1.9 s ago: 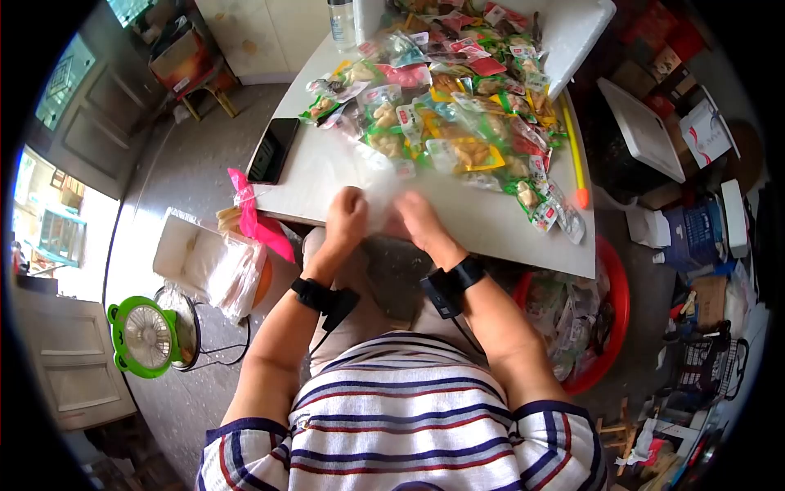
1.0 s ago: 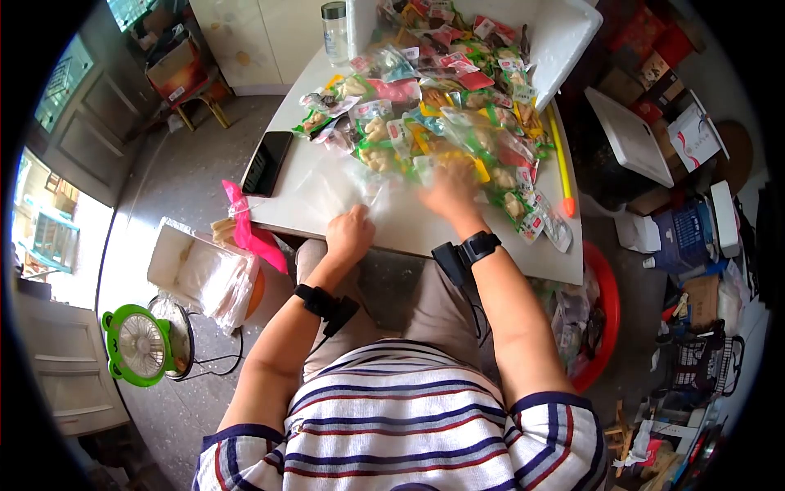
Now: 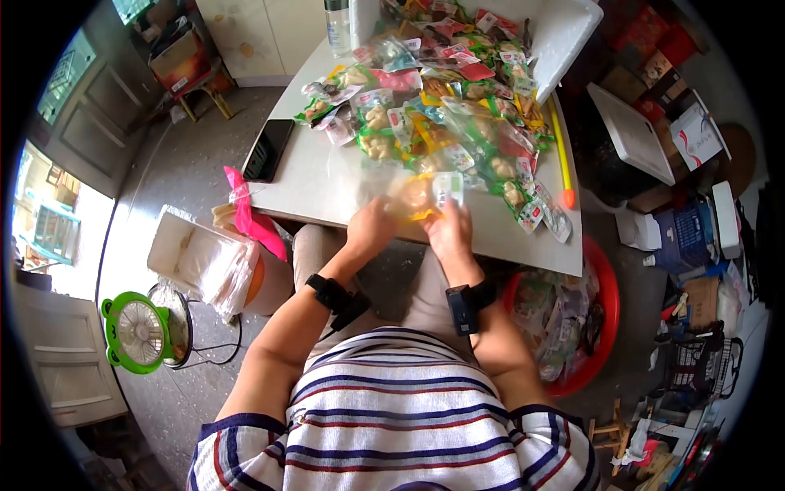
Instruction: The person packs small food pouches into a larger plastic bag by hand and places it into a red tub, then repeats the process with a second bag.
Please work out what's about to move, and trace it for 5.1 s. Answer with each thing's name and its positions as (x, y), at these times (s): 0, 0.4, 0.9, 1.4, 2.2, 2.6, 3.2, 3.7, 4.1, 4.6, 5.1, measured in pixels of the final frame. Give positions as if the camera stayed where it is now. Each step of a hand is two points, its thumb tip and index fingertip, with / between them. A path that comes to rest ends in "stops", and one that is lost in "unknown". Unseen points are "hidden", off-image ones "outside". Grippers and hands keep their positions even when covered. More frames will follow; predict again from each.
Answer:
clear plastic bag: (374, 187) (362, 185) (351, 187) (361, 193) (348, 189) (346, 184) (340, 188) stops
yellow-edged food pouch: (427, 195) (420, 210) (407, 196) (389, 195) (350, 187) (351, 181) (345, 184) stops
yellow-edged food pouch: (433, 135) (433, 135) (433, 135) (433, 135) (433, 135) (433, 135) (419, 132) (436, 161) (426, 244) (418, 213) (441, 205)
left hand: (389, 215)/(385, 202) (388, 219)/(389, 212) (384, 221)/(385, 212) (374, 220)/(375, 211) (379, 220)/(385, 212) (382, 221)/(380, 220) (383, 222)/(382, 217) (393, 215)/(379, 194) (416, 240)/(415, 241) (404, 205)/(409, 202) (386, 218)/(374, 209)
right hand: (449, 196)/(443, 188) (444, 212)/(448, 209) (430, 208)/(427, 213) (417, 200)/(413, 200) (389, 195)/(383, 195) (424, 183)/(421, 182) (439, 140)/(440, 138) (464, 152)/(459, 154) (439, 214)/(433, 202) (462, 224)/(440, 210) (461, 215)/(465, 209)

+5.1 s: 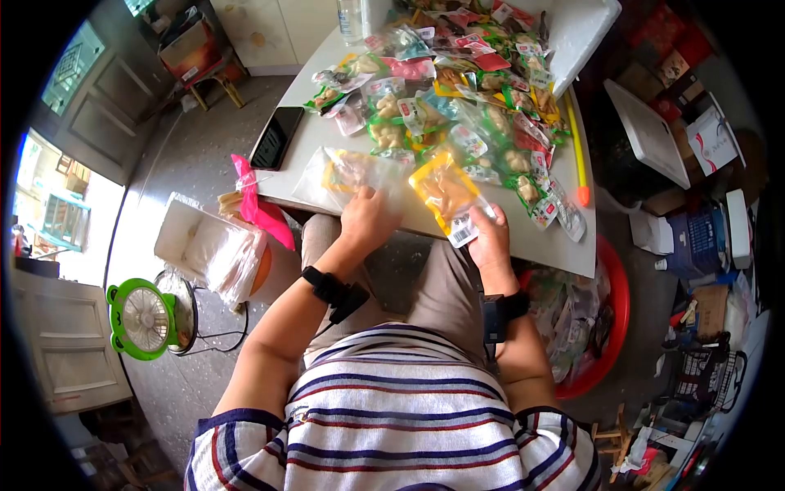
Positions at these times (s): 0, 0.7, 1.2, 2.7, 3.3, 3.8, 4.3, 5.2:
clear plastic bag: (346, 180) (354, 185) (357, 186) (349, 176) (348, 178) (343, 176) (350, 178) (362, 184)
yellow-edged food pouch: (450, 198) (403, 207) (367, 188) (355, 175) (354, 177) (352, 172) (354, 177) hidden
yellow-edged food pouch: hidden hidden hidden (440, 125) (439, 155) (407, 204) (453, 211) (393, 192)
left hand: (395, 209)/(383, 200) (395, 211)/(391, 213) (391, 221)/(386, 222) (386, 217)/(385, 210) (397, 219)/(393, 205) (396, 196)/(408, 188) (398, 220)/(389, 198) (397, 221)/(393, 219)
right hand: (472, 209)/(477, 203) (427, 201)/(424, 193) (413, 206)/(411, 202) (420, 138)/(423, 137) (485, 146)/(475, 149) (449, 233)/(453, 213) (486, 222)/(482, 212) (429, 200)/(423, 196)

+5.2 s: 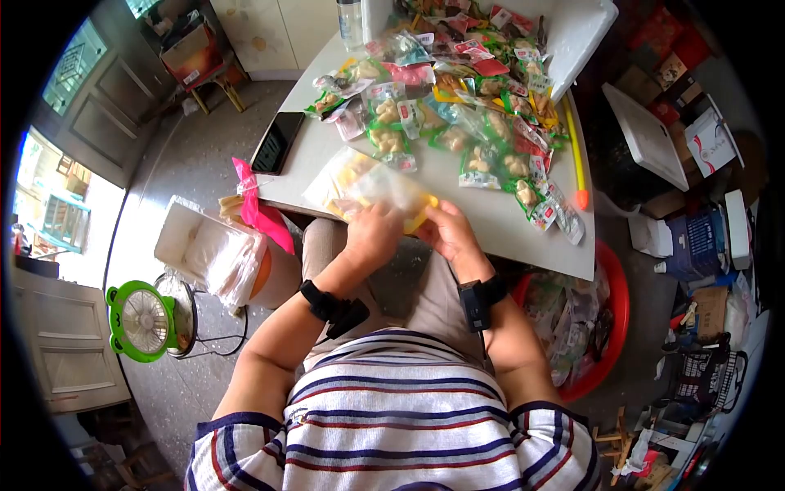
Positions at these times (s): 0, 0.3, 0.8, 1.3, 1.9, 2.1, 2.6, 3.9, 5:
clear plastic bag: (362, 188) (361, 187) (363, 191) (396, 202) (450, 235) (461, 241) (443, 280) (595, 276) hidden
yellow-edged food pouch: (392, 196) (383, 191) (377, 188) hidden hidden hidden hidden hidden hidden
left hand: (397, 225)/(393, 223) (396, 231)/(392, 229) (397, 243)/(401, 226) (375, 211)/(383, 196) (399, 218)/(415, 218) (414, 227)/(426, 216) (429, 269)/(439, 262) (376, 270)/(380, 269) (233, 266)/(226, 260)
right hand: (428, 204)/(422, 200) (419, 207)/(418, 206) (437, 203)/(437, 193) (436, 195)/(430, 186) (496, 231)/(495, 228) (508, 234)/(505, 231) (472, 283)/(478, 276) (598, 276)/(598, 272) (496, 279)/(494, 274)

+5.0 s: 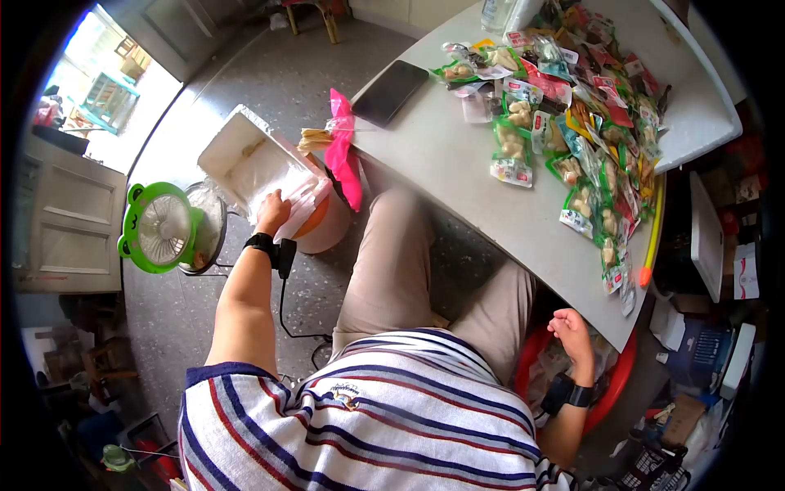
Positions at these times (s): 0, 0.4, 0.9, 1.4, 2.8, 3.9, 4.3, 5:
clear plastic bag: (288, 196) (286, 196) (256, 150) (469, 171) (482, 170) (512, 203) (526, 210) (506, 212)
green food pouch: (512, 152) (512, 152) (512, 152) (512, 152) (512, 146) (538, 253) (526, 230) (512, 220)
left hand: (287, 202)/(280, 193) (283, 199)/(279, 200) (250, 164)/(246, 170) (475, 220)/(469, 217) (480, 207)/(478, 196) (514, 228)/(513, 222) (531, 240)/(528, 235) (521, 241)/(523, 236)
right hand: (555, 322)/(554, 315) (544, 309)/(544, 303) (528, 284)/(528, 278) (493, 208)/(487, 206) (517, 169)/(538, 166) (563, 252)/(565, 247) (547, 224)/(548, 216) (530, 237)/(527, 226)

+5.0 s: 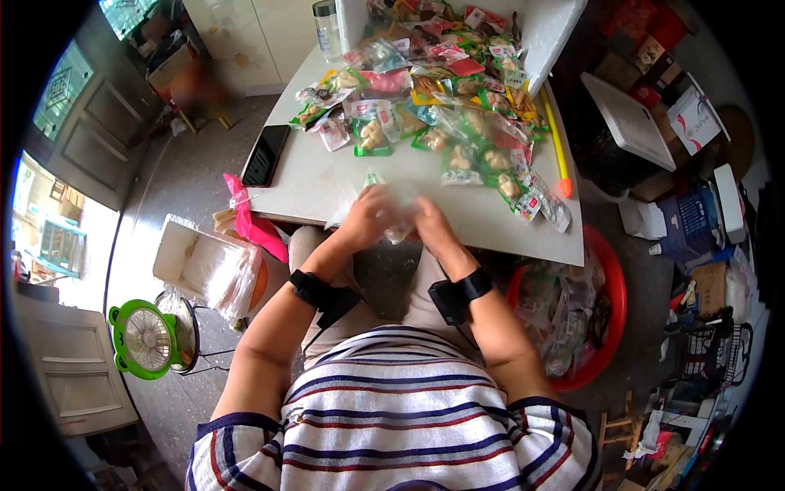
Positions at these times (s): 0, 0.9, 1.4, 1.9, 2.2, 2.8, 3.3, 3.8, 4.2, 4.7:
clear plastic bag: (374, 203) (363, 188) stops
green food pouch: (385, 206) (376, 193) (378, 195) (369, 182) stops
green food pouch: (516, 195) (516, 195) (516, 195) (516, 195) (512, 189) (462, 209) (426, 226) (433, 238) (445, 239) (446, 227)
left hand: (395, 218)/(395, 214) (400, 222)/(401, 215) (402, 233)/(400, 229) (392, 228)/(393, 217) (390, 226)/(392, 216) (418, 238)/(410, 220) (407, 235)/(418, 223) (412, 240)/(418, 233) (407, 243)/(401, 235) (393, 226)/(389, 226)
right hand: (407, 211)/(402, 205) (407, 207)/(403, 204) (408, 215)/(405, 210) (461, 190)/(467, 180) (503, 198)/(508, 184) (477, 206)/(474, 205) (449, 229)/(463, 209) (455, 235)/(452, 222) (465, 235)/(463, 222) (462, 229)/(462, 216)

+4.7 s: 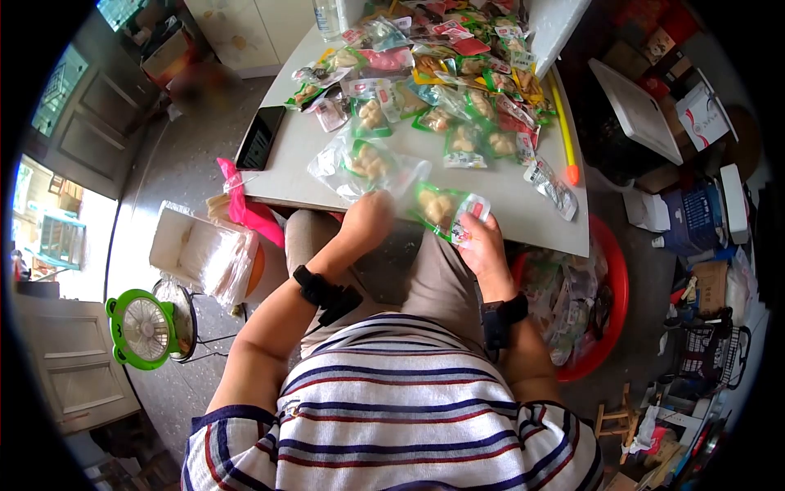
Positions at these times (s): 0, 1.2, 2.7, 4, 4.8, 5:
clear plastic bag: (365, 169) (350, 169) (353, 176) (394, 182) (421, 269) (430, 282)
green food pouch: (367, 162) (354, 161) (341, 157) hidden hidden hidden
green food pouch: (448, 212) (384, 180) (333, 177) hidden hidden hidden
left hand: (391, 211)/(387, 210) (387, 218)/(385, 215) (363, 227)/(370, 207) (371, 198)/(376, 185) (384, 258)/(395, 255) (388, 270)/(395, 264)
right hand: (464, 215)/(464, 201) (403, 187)/(400, 188) (427, 183)/(421, 163) (451, 143)/(440, 144) (450, 267)/(449, 242) (461, 281)/(466, 276)

